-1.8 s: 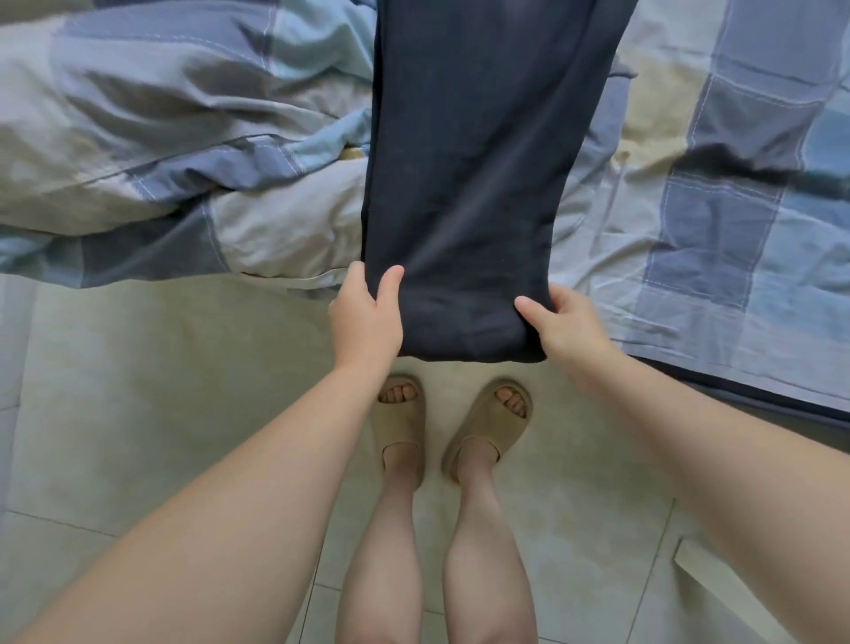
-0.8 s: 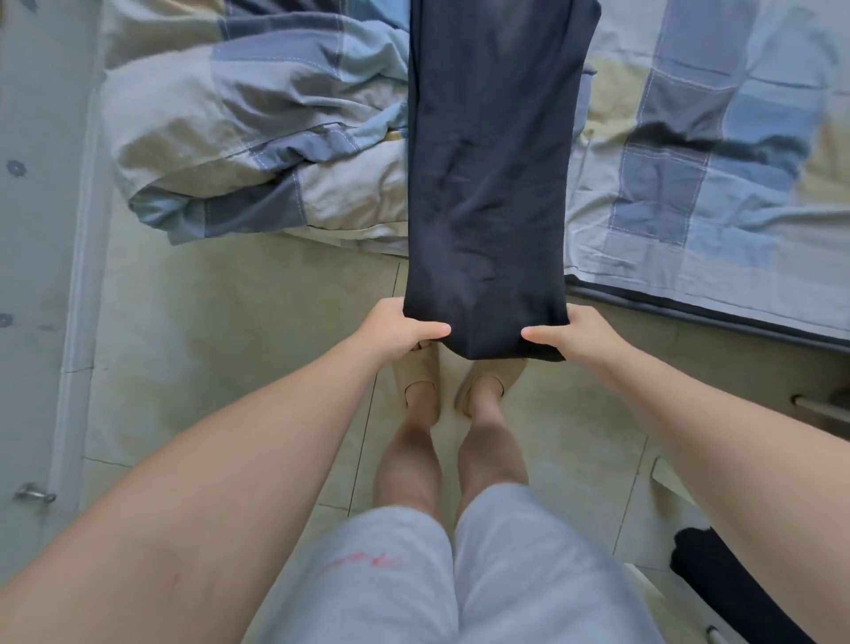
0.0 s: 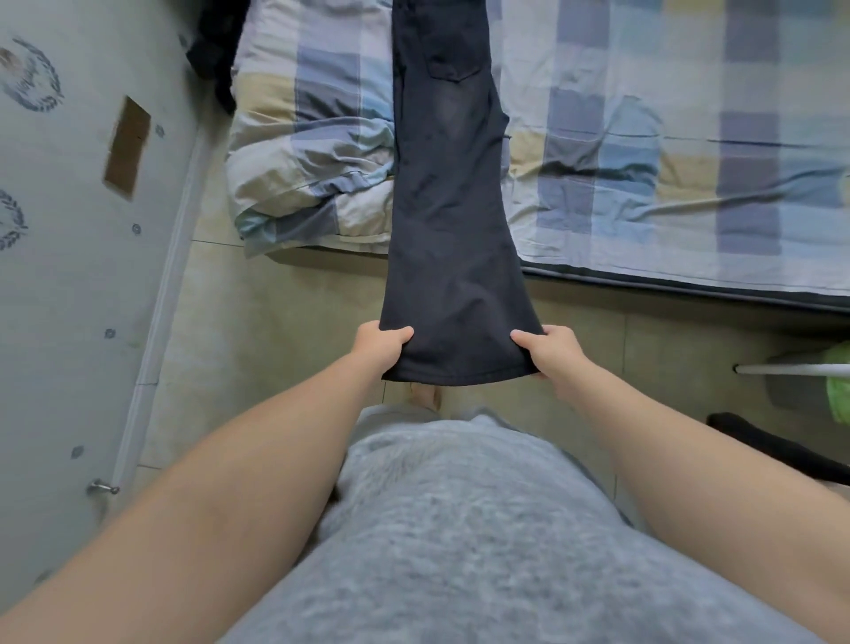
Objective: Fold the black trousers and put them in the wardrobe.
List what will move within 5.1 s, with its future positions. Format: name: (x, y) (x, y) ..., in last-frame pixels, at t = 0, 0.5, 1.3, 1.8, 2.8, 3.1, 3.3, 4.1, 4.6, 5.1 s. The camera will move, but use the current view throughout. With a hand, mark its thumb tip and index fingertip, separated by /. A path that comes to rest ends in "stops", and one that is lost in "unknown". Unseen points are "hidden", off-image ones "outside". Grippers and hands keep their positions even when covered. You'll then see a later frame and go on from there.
black flared trousers: (452, 186) (467, 317) (460, 200) (441, 102) (448, 153) (450, 176) (451, 185) (450, 192) (453, 145) (454, 107)
left hand: (409, 329)/(405, 330) (415, 490)/(409, 482) (404, 243)/(403, 257) (391, 32)/(395, 42) (416, 221)/(413, 234) (417, 245)/(405, 249) (419, 251)/(411, 246) (425, 273)/(419, 281) (419, 198)/(415, 209) (403, 67)/(418, 87)
right hand: (513, 334)/(512, 337) (530, 498)/(530, 502) (535, 239)/(535, 245) (513, 30)/(511, 35) (503, 189)/(496, 203) (484, 226)/(506, 234) (479, 230)/(520, 233) (473, 251)/(483, 264) (497, 186)/(499, 196) (503, 89)/(502, 95)

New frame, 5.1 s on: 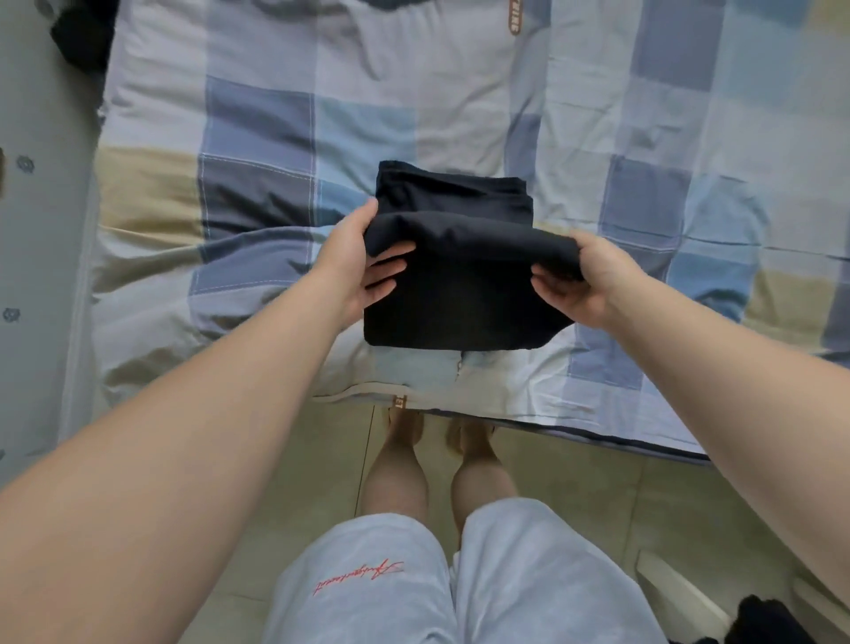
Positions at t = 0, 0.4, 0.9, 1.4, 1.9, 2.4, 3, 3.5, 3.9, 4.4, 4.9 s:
black flared trousers: (462, 266) (466, 238) (456, 240) (456, 258) (453, 315) (455, 445) outside outside outside outside outside
left hand: (375, 202)/(402, 224) (448, 180)/(396, 156) (444, 233)/(395, 180) (439, 213)/(393, 212) (452, 271)/(429, 302) (434, 396)/(404, 412) outside/(507, 585) outside outside outside outside
right hand: (548, 240)/(543, 244) (504, 179)/(519, 173) (470, 240)/(517, 205) (496, 227)/(522, 228) (506, 302)/(528, 303) (511, 456)/(498, 462) outside outside outside outside outside

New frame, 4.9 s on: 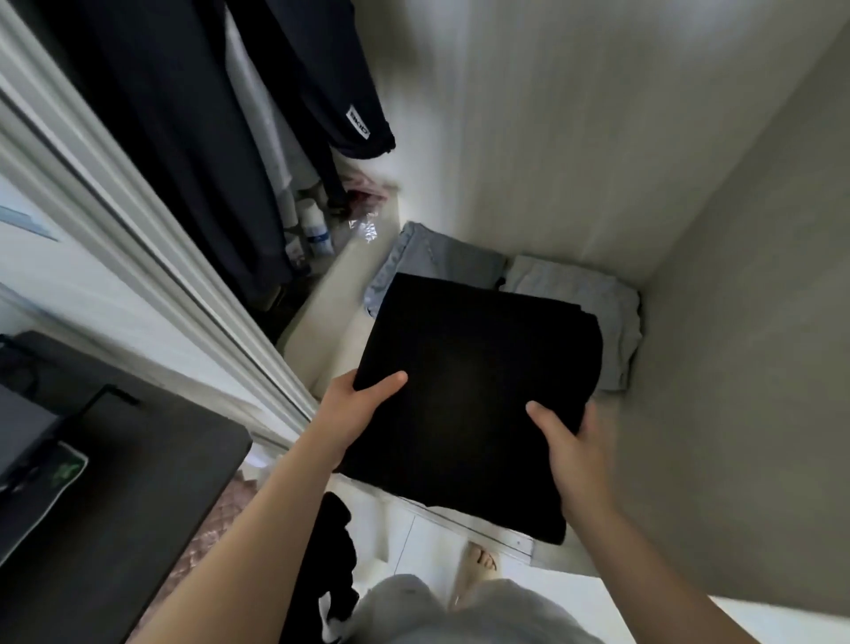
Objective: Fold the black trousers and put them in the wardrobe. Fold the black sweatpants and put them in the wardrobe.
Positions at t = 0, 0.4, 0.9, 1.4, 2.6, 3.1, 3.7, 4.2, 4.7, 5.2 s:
black flared trousers: (465, 402) (476, 354) (460, 278) (447, 287) (437, 288) (437, 288) (437, 288) (437, 288) (437, 288) hidden
black sweatpants with white drawstring: (321, 564) (321, 564) (321, 564) (321, 564) (321, 564) (321, 564) (321, 564) outside outside outside
left hand: (408, 372)/(394, 370) (416, 335)/(412, 317) (407, 259)/(404, 237) (399, 268)/(392, 244) (414, 396)/(404, 381) (276, 500)/(271, 479) outside outside outside unknown
right hand: (530, 403)/(554, 374) (520, 351)/(539, 330) (494, 279)/(503, 268) (468, 285)/(499, 268) (438, 398)/(450, 357) (359, 476)/(355, 415) outside outside outside unknown

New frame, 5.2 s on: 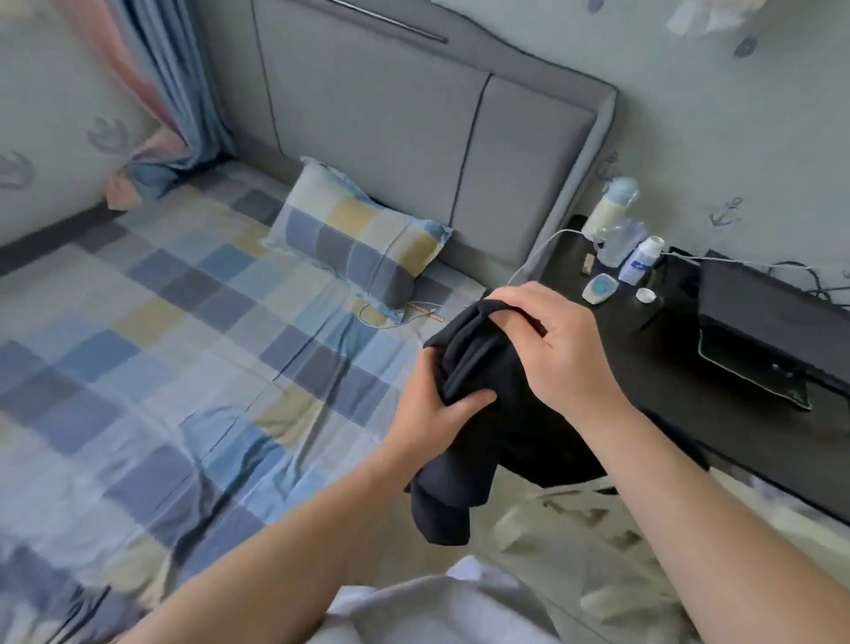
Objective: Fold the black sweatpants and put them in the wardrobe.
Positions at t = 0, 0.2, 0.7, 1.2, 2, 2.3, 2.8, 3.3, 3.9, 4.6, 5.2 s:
black sweatpants with white drawstring: (502, 418) (402, 363) (172, 314) (226, 429) (244, 375) (235, 366) (213, 379) (197, 380) (223, 367) (256, 379) (232, 372)
left hand: (490, 384)/(462, 349) (315, 322)/(314, 304) (62, 288)/(91, 309) (136, 343)/(152, 347) (279, 307)/(240, 327) (263, 318)/(226, 332) (86, 271)/(108, 270) (85, 252)/(88, 247) (179, 274)/(168, 274) (247, 283)/(217, 302) (169, 296)/(179, 284)
right hand: (503, 309)/(487, 303) (356, 247)/(341, 241) (49, 147)/(24, 145) (205, 331)/(200, 326) (201, 263)/(203, 279) (198, 242)/(181, 262) (218, 258)/(209, 244) (156, 275)/(138, 272) (171, 232)/(151, 221) (179, 249)/(181, 254) (199, 271)/(185, 268)

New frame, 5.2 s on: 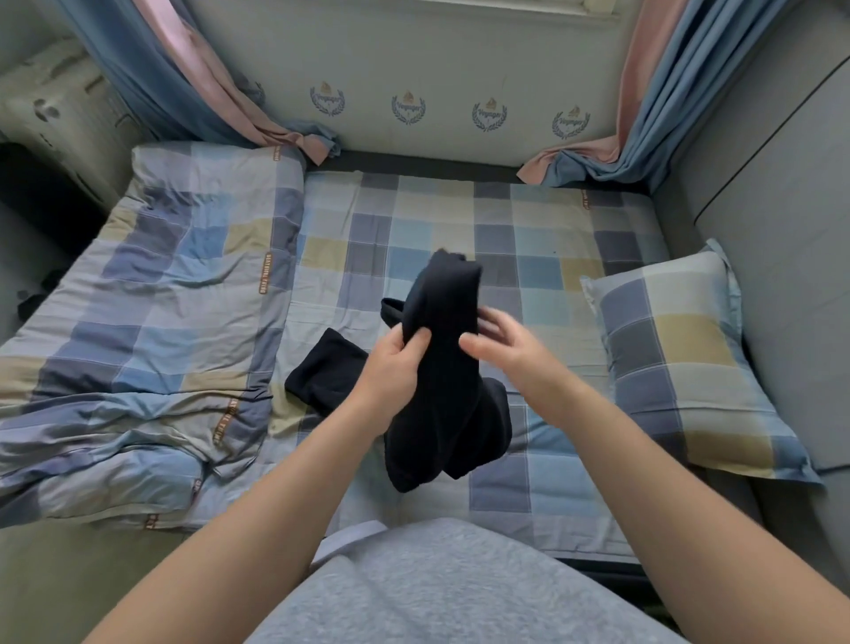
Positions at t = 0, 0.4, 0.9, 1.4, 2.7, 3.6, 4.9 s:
black sweatpants with white drawstring: (438, 385) (439, 394) (494, 384) (465, 379) (451, 416) (466, 416) (465, 291)
left hand: (425, 327)/(442, 323) (430, 302)/(439, 298) (470, 420)/(442, 360) (416, 321)/(416, 335) (421, 377)/(422, 380) (380, 390)/(399, 382) (333, 212)/(325, 175)
right hand: (455, 337)/(463, 314) (470, 364)/(469, 372) (509, 304)/(499, 303) (523, 332)/(549, 327) (493, 354)/(501, 301) (495, 350)/(478, 334) (592, 169)/(590, 160)

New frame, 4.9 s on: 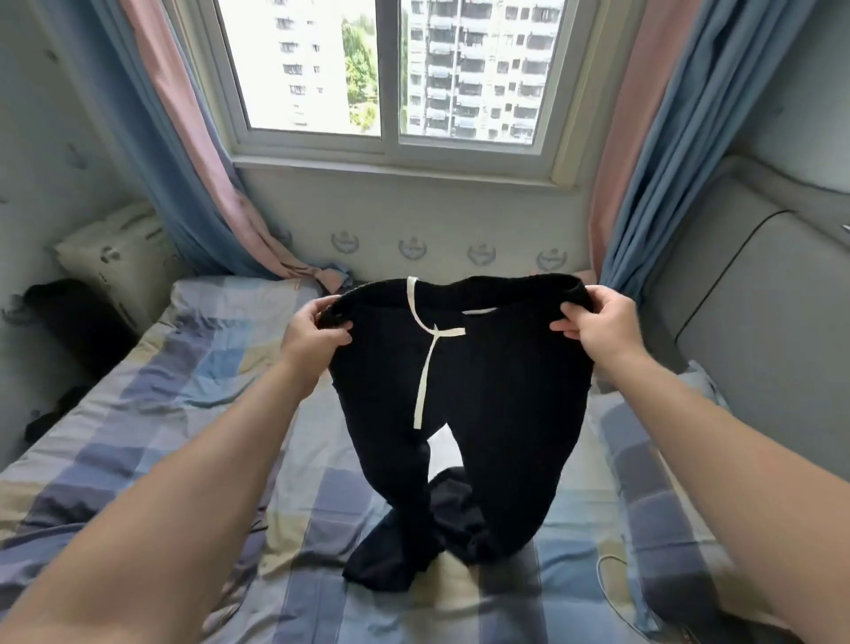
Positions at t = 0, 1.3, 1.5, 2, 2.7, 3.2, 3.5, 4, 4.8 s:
black sweatpants with white drawstring: (465, 405) outside outside outside outside outside outside hidden outside
left hand: (350, 336)/(346, 306) outside outside unknown
right hand: (566, 303)/(563, 297) outside outside unknown

